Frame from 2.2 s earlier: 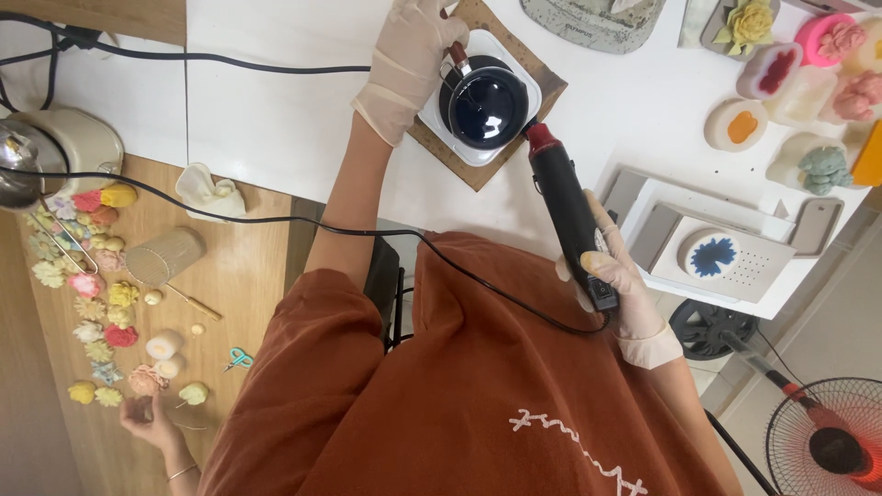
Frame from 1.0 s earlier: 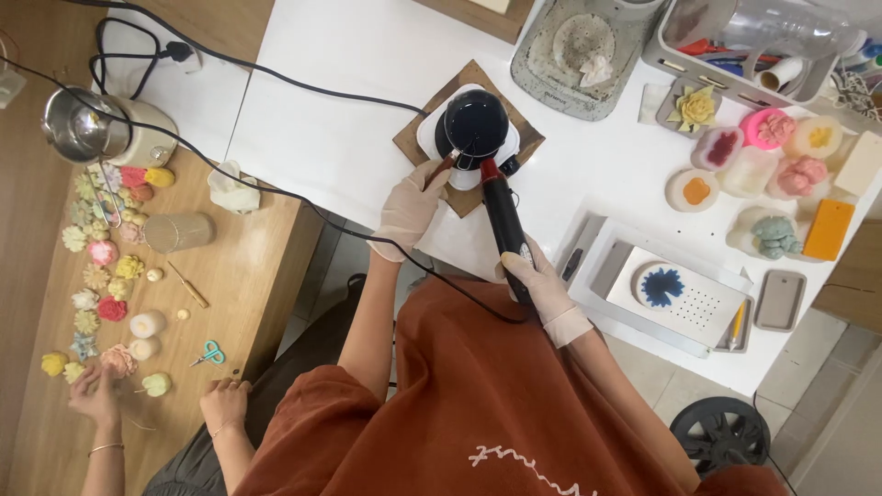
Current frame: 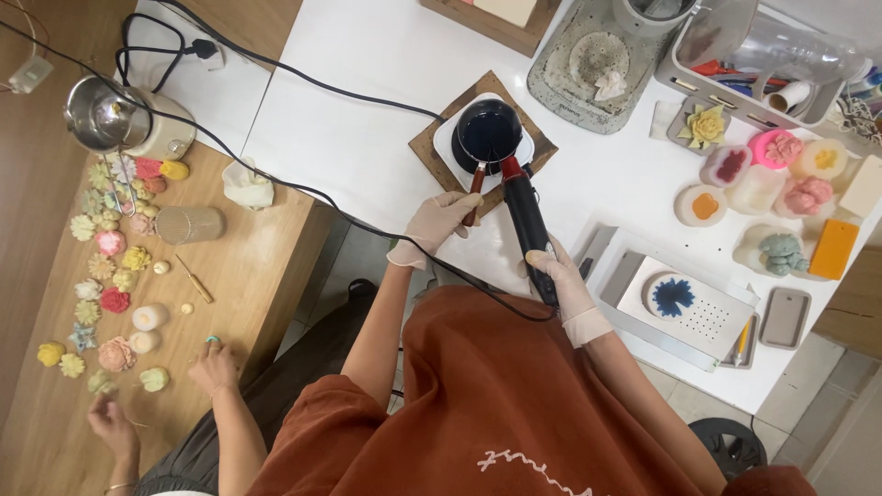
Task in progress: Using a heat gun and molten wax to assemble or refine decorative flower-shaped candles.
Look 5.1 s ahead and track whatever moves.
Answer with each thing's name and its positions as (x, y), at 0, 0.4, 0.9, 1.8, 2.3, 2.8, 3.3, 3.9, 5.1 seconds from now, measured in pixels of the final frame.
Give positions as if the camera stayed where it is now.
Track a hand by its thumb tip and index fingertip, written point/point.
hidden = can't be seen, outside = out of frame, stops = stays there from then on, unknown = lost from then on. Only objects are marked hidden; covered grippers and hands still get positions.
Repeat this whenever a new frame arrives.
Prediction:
black heat gun with red nozzle: (529, 229) (530, 230) (526, 253) (532, 250) (516, 253) (480, 243) (477, 239) (464, 246) (545, 234)
left hand: (476, 194)/(481, 210) (470, 191)/(472, 205) (458, 192)/(460, 204) (446, 186)/(447, 199) (442, 185)/(445, 197) (440, 187)/(441, 198) (461, 192)/(456, 207) (468, 196)/(452, 219) (461, 173)/(456, 183)
right hand: (534, 256)/(531, 230) (535, 258)/(534, 234) (522, 286)/(532, 262) (527, 287)/(543, 260) (512, 290)/(528, 257) (469, 278)/(489, 248) (461, 277)/(486, 247) (445, 270)/(471, 240) (538, 263)/(544, 242)

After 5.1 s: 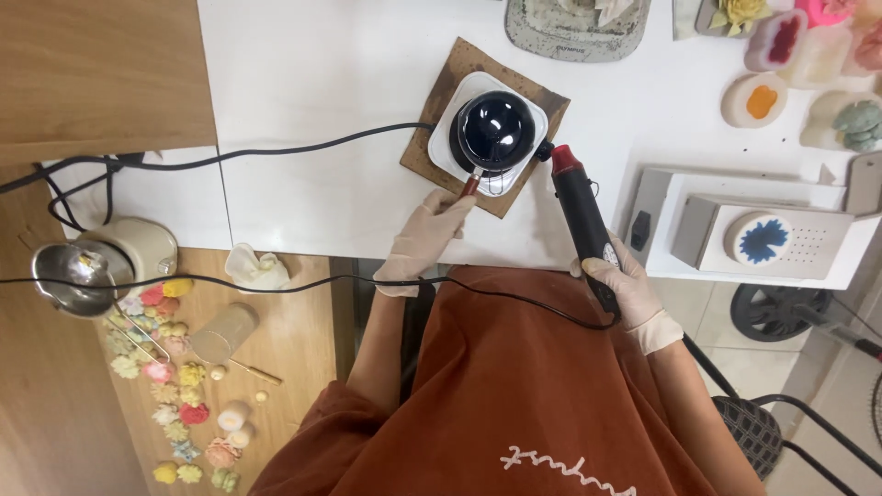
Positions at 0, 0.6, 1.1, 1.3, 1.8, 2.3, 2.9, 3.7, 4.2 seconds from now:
small metal pot with wooden handle: (496, 131) (477, 151) (486, 151) (493, 146) (501, 142) (512, 108) (541, 143) (589, 37) (589, 37)
black heat gun with red nozzle: (584, 225) (579, 234) (568, 242) (584, 232) (583, 247) (588, 199) (602, 208) (584, 268) (508, 298)
metal spoon with wire handle: (495, 171) (475, 140) (478, 131) (482, 130) (485, 125) (475, 112) hidden hidden hidden
left hand: (472, 201)/(468, 205) (425, 100)/(430, 108) (437, 68)/(446, 74) (438, 65)/(449, 69) (437, 68)/(451, 79) (412, 118)/(430, 121) (469, 173)/(477, 171) (461, 220)/(467, 209) (418, 290)/(418, 287)
right hand: (589, 265)/(585, 230) (611, 258)/(607, 222) (607, 272)/(596, 236) (618, 260)/(609, 227) (622, 269)/(611, 235) (603, 205)/(588, 186) (599, 205)/(578, 200) (588, 272)/(560, 253) (520, 284)/(505, 274)

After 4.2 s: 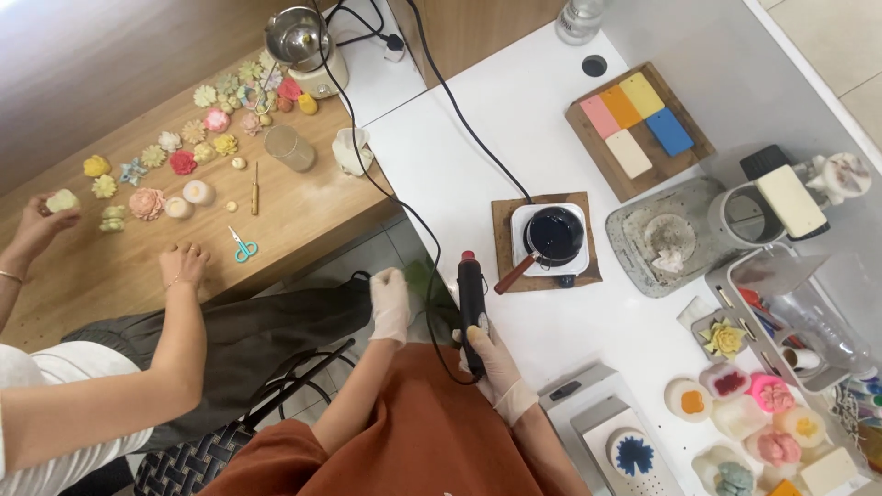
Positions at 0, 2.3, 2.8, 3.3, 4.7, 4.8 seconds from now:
black heat gun with red nozzle: (473, 310) (513, 141) stops
right hand: (472, 329)/(467, 318) (557, 310)/(565, 283) (596, 385)/(604, 353) (644, 300)/(646, 273) (603, 282)/(601, 263) (604, 283)/(601, 263)

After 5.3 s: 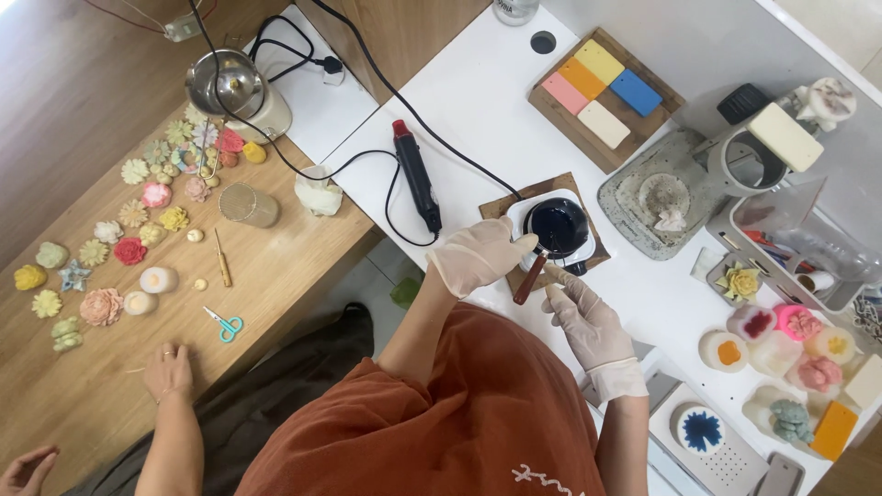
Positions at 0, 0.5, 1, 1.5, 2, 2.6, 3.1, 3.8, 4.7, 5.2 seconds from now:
small metal pot with wooden handle: (557, 227) (557, 227) (557, 227) (557, 227) (557, 227) (582, 232) (573, 228) (567, 228) stops
metal spoon with wire handle: hidden hidden hidden (562, 252) (562, 252) (578, 237) (571, 232) (572, 229) (573, 231) (580, 232)
left hand: (533, 237)/(505, 244) (534, 237)/(503, 247) (534, 236)/(505, 245) (531, 240)/(496, 216) (535, 241)/(537, 268) (543, 255)/(553, 291) (538, 250)/(549, 285) (538, 251)/(547, 284) (539, 249)/(548, 283) (544, 254)/(550, 287)
right hand: (553, 291)/(548, 274) (553, 291)/(547, 276) (553, 291)/(545, 277) (573, 287)/(591, 255) (564, 288)/(584, 248) (585, 235)/(590, 239) (589, 248)/(587, 232) (586, 246)/(584, 231) (597, 237)/(582, 237) (606, 238)/(594, 234)

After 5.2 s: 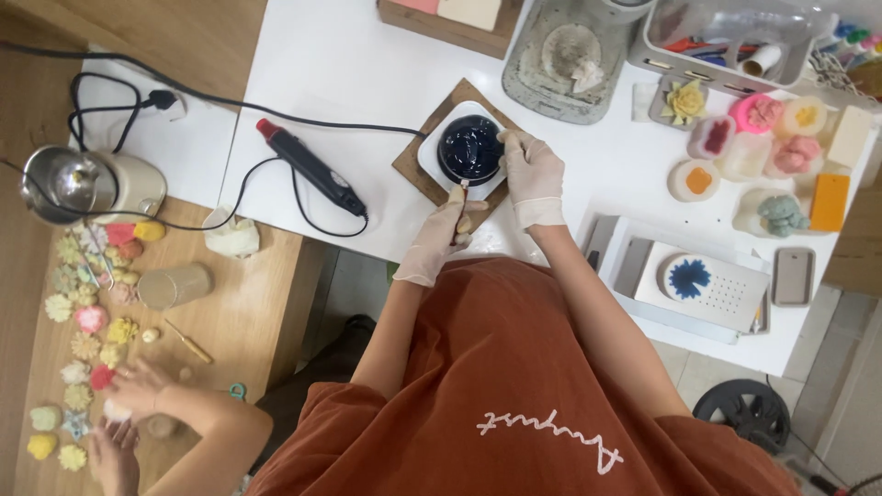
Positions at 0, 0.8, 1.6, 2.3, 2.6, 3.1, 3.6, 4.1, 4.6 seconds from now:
small metal pot with wooden handle: (470, 149) (500, 162) stops
metal spoon with wire handle: (487, 142) (527, 172) stops
round white mold with blue flower: (688, 277) (688, 277) (692, 293) (704, 294) (711, 289) (732, 245) (698, 181) (691, 169) (685, 165)
gray rectangular silicone mold: (792, 277) (792, 277) (792, 277) (792, 277) (792, 277) (792, 277) (792, 277) (792, 277) (824, 302)
left hand: (461, 185)/(487, 212) (467, 183)/(439, 188) (687, 314)/(706, 260) (708, 316)/(718, 268) (716, 313)/(725, 270) (740, 273)/(744, 218) (693, 196)/(698, 162) (687, 179)/(702, 141) (664, 227)/(655, 197)
right hand: (510, 136)/(500, 138) (673, 297)/(725, 262) (697, 330)/(739, 282) (713, 323)/(749, 281) (718, 320)/(750, 272) (740, 279)/(769, 225) (699, 203)/(726, 163) (686, 191)/(708, 155) (850, 306)/(871, 301)

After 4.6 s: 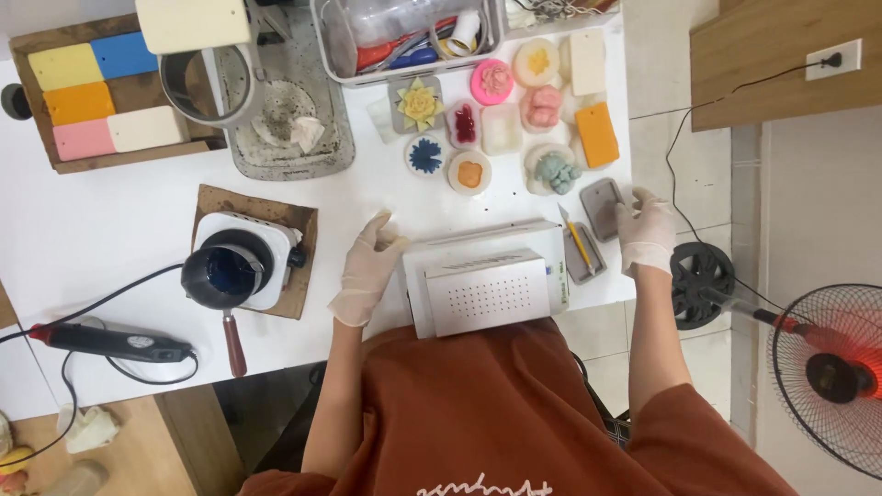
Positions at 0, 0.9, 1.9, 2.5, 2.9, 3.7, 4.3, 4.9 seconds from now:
small metal pot with wooden handle: (225, 271) (225, 271) (220, 293) (326, 349) (365, 312) (377, 299) stops
metal spoon with wire handle: (251, 266) (251, 266) (243, 278) (348, 325) (381, 284) (402, 288) (412, 267) (412, 277)
gray rectangular silicone mold: (604, 208) (461, 293) (434, 297) stops
left hand: (404, 241)/(389, 212) (188, 360)/(147, 358) (228, 354)/(264, 356) (350, 417)/(389, 410) (383, 394)/(418, 389) (391, 384)/(415, 381) (403, 377)/(422, 375) (405, 376)/(423, 372)
right hand: (618, 207)/(636, 191) (481, 302)/(492, 292) (515, 279)/(528, 274) (485, 320)/(476, 272) (406, 313)/(389, 285) (409, 322)/(397, 318) (419, 276)/(411, 279) (423, 281)/(415, 287)

